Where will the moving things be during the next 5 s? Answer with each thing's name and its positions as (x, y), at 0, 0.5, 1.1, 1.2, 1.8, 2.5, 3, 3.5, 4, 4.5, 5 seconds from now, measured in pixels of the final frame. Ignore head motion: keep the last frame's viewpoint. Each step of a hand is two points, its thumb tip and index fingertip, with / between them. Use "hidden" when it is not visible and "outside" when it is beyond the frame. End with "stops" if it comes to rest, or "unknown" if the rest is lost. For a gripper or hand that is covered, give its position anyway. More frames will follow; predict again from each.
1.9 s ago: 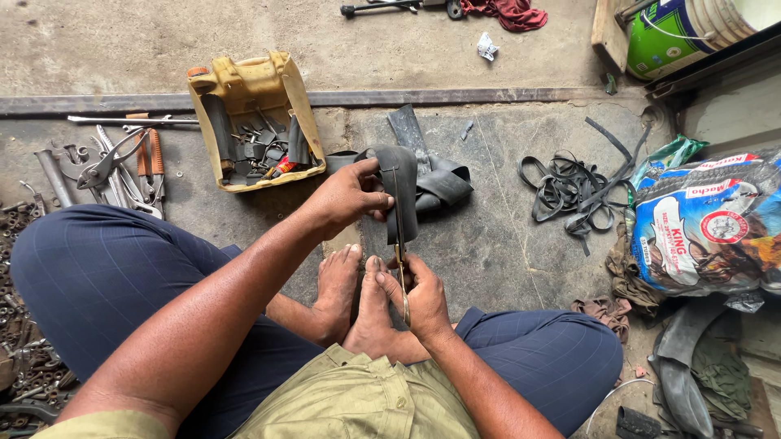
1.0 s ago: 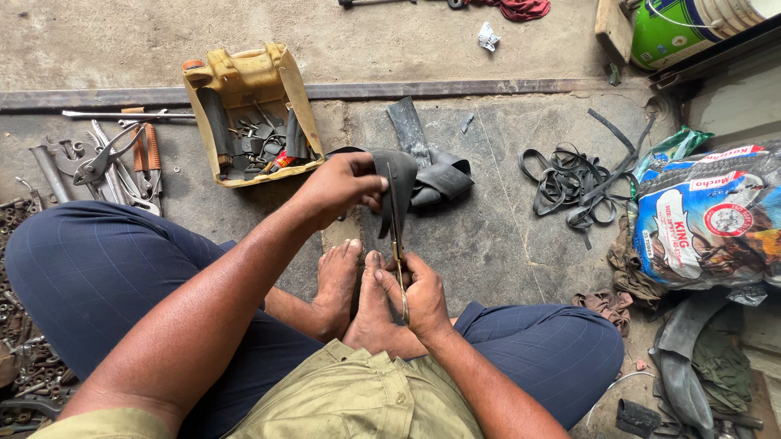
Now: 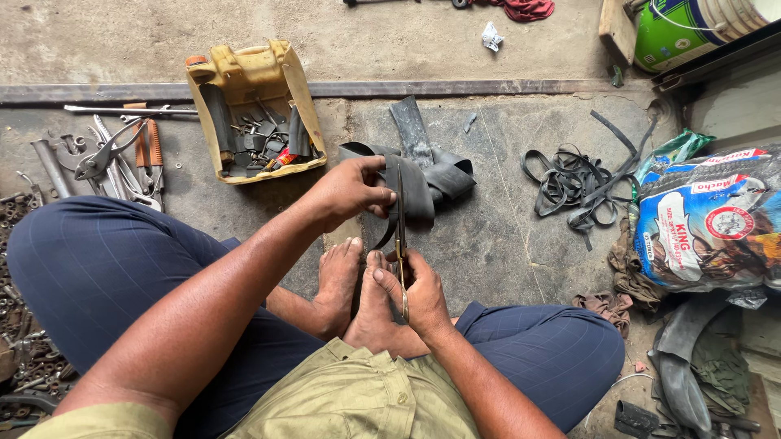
black rubber inner tube: (415, 180) (413, 178) (414, 173) (413, 175) (415, 174) (413, 174) (425, 168) (412, 176) (409, 175) (413, 176) (411, 169)
left hand: (392, 194)/(401, 175) (390, 186)/(398, 167) (391, 191)/(391, 167) (392, 185)/(397, 175) (389, 189)/(396, 175) (388, 178)/(398, 163) (398, 193)/(399, 155) (388, 182)/(394, 162) (386, 184)/(388, 157) (388, 192)/(393, 157) (387, 193)/(386, 156)

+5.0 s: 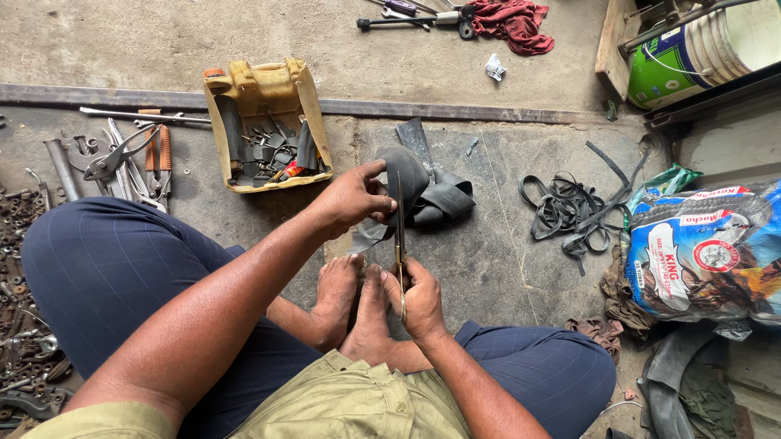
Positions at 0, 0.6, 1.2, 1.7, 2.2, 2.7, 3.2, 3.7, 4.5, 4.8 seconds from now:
left hand: (392, 204)/(392, 170) (390, 203)/(384, 166) (393, 202)/(400, 163) (393, 190)/(399, 151) (390, 199)/(401, 178) (386, 184)/(395, 165) (387, 183)/(392, 167) (388, 188)/(395, 161) (392, 201)/(397, 159) (388, 196)/(392, 161)

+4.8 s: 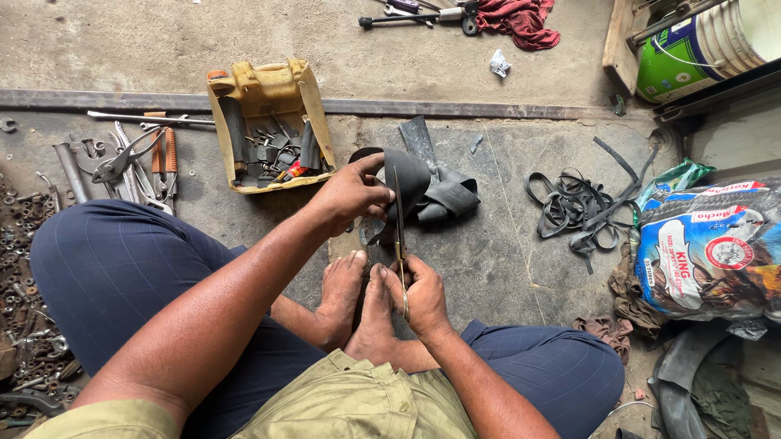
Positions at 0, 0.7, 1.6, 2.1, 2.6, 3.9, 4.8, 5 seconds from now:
brass-handled scissors: (399, 248) (398, 247) (395, 249) (398, 247) (400, 248) (415, 238) stops
black rubber inner tube: (416, 183) (414, 184) (412, 183) (415, 183) (417, 185) (434, 176) (431, 172) (430, 171)
left hand: (390, 195)/(394, 160) (389, 198)/(398, 171) (386, 186)/(395, 166) (388, 190)/(398, 170) (392, 200)/(402, 176) (408, 189)/(407, 151) (405, 169)/(414, 156) (404, 170)/(412, 151)
right hand: (381, 270)/(394, 274) (380, 272)/(394, 274) (379, 274)/(392, 277) (380, 272)/(395, 278) (380, 271)/(396, 274) (391, 263)/(405, 251) (392, 264)/(403, 267) (393, 263)/(402, 267)

